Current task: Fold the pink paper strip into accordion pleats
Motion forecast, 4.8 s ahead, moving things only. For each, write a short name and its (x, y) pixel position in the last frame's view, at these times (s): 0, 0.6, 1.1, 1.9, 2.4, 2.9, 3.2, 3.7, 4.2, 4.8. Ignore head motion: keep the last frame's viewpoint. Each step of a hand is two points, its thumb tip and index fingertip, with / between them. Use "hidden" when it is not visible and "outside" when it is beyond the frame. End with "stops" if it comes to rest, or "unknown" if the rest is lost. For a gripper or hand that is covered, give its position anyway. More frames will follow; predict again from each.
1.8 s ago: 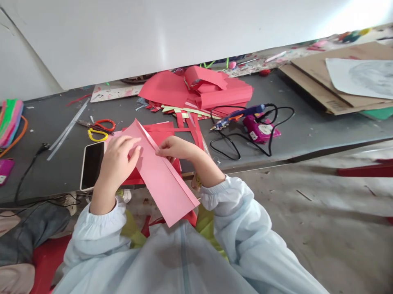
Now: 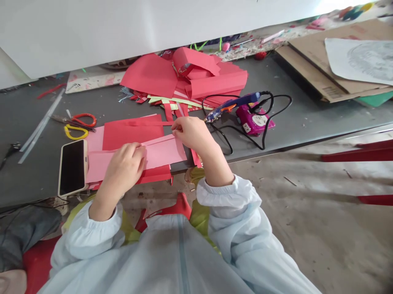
left hand: (145, 157)/(145, 150) (145, 163)/(147, 158) (144, 164)/(148, 155) (145, 164)/(146, 155) (145, 163)/(146, 154) (145, 163)/(146, 154) (146, 163)/(147, 154) (142, 163)/(147, 154) (141, 165)/(148, 155) (131, 166)/(127, 152)
right hand: (177, 132)/(172, 131) (182, 131)/(176, 133) (177, 138)/(174, 140) (177, 139)/(174, 142) (177, 139)/(174, 142) (181, 134)/(175, 136) (183, 132)/(180, 133) (179, 137)/(175, 139) (152, 147)/(150, 149) (150, 148)/(148, 152)

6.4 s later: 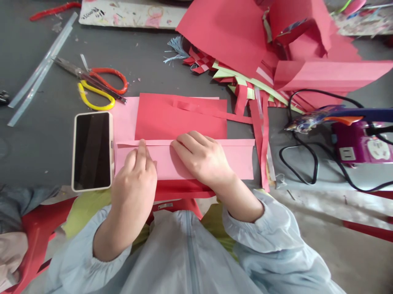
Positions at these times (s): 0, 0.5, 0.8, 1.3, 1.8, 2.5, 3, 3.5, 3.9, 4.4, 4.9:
pink paper strip: (183, 159) (183, 160) (185, 161) (185, 161) (186, 161) (185, 161) (184, 161) (189, 160) (194, 160) stops
left hand: (150, 165)/(147, 157) (154, 166)/(161, 141) (151, 165)/(148, 143) (148, 166)/(138, 143) (147, 164)/(135, 140) (147, 165)/(136, 141) (152, 168)/(156, 145) (158, 173)/(168, 147) (167, 175)/(174, 151) (163, 175)/(149, 155) (159, 174)/(146, 157)
right hand: (184, 145)/(179, 153) (183, 147)/(178, 152) (184, 147)/(178, 153) (185, 148)/(180, 155) (186, 147)/(180, 155) (186, 147)/(180, 155) (181, 149)/(177, 151) (189, 143)/(178, 144) (177, 141)/(173, 144) (174, 145)/(169, 145) (168, 147)/(165, 147)

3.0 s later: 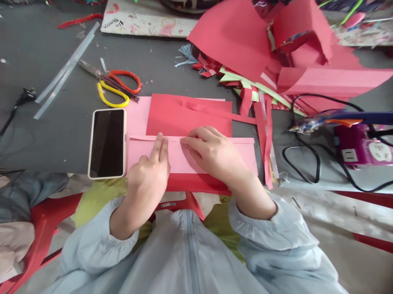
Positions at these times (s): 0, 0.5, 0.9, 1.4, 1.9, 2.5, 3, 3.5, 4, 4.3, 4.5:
pink paper strip: (191, 155) (196, 155) (201, 154) (199, 157) (199, 155) (200, 155) (199, 155) (199, 155) (199, 154) (195, 154) (195, 153)
left hand: (161, 161)/(165, 140) (166, 166)/(176, 142) (175, 168)/(181, 147) (171, 167)/(158, 149) (167, 167)/(155, 151) (167, 167)/(152, 149) (167, 166)/(147, 149) (165, 170)/(166, 146) (165, 165)/(148, 149) (165, 163)/(156, 143) (163, 163)/(158, 142)
right hand: (189, 144)/(184, 146) (197, 138)/(186, 139) (185, 136)/(181, 139) (182, 140)/(177, 140) (176, 142)/(173, 142) (176, 142)/(173, 143) (177, 142)/(173, 143) (176, 141)/(173, 144) (170, 155)/(158, 145) (182, 158)/(171, 138) (195, 156)/(181, 136)

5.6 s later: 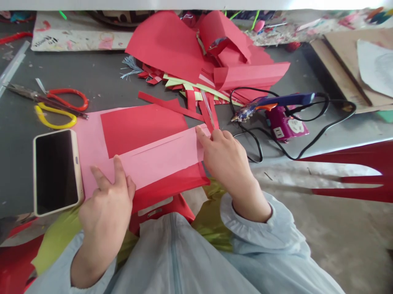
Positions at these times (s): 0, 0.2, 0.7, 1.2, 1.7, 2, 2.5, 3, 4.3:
pink paper strip: (154, 161) (154, 161) (154, 160) (154, 160) (152, 162) (152, 164) (162, 157) (147, 166) (137, 174)
left hand: (128, 180)/(116, 157) (129, 179)/(116, 156) (128, 180)/(116, 156) (128, 180)/(116, 156) (119, 175)/(109, 158) (118, 169)/(117, 164) (115, 170)/(114, 170) (82, 180)/(79, 170) (48, 171)/(38, 169)
right hand: (210, 146)/(200, 127) (198, 148)/(184, 130) (204, 146)/(192, 127) (212, 142)/(203, 124) (211, 140)/(203, 123) (206, 137)/(201, 125) (150, 152)/(141, 140) (132, 149)/(134, 155) (145, 150)/(145, 153)

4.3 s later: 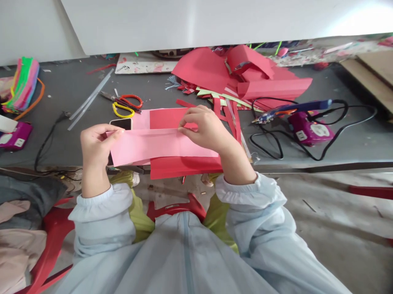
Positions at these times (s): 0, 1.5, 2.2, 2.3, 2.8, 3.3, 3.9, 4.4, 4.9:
pink paper strip: (173, 145) (152, 129) (173, 121) (178, 123) (202, 125) (188, 143) stops
left hand: (125, 131)/(120, 130) (106, 125)/(100, 125) (166, 150)/(179, 152) (177, 152)/(190, 156) (186, 147)/(198, 139) (167, 130)/(169, 124) (167, 136)/(167, 136) stops
right hand: (181, 129)/(180, 132) (224, 108)/(225, 114) (200, 97)/(191, 118) (200, 98)/(199, 116) (209, 106)/(205, 114) (206, 126)/(197, 133) (197, 129)/(192, 130) (194, 130)/(185, 134) (196, 132)/(188, 135)

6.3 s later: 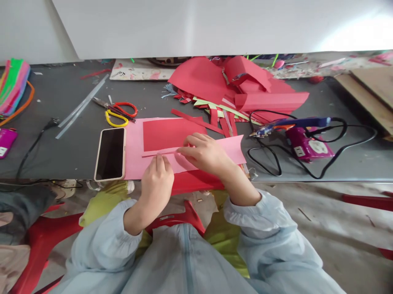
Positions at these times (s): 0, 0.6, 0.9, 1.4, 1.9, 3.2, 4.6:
pink paper strip: (193, 158) (194, 158) (195, 159) (194, 160) (195, 162) (201, 149) (198, 143)
left hand: (160, 168)/(165, 159) (162, 168)/(165, 159) (162, 167)/(165, 158) (162, 168)/(165, 159) (161, 168)/(166, 158) (155, 146)/(151, 144) (163, 153)/(161, 148)
right hand: (184, 150)/(179, 153) (190, 149)/(185, 150) (173, 142)/(171, 146) (171, 146)/(171, 148) (171, 150)/(173, 152) (182, 140)/(183, 144) (166, 148)/(169, 150)

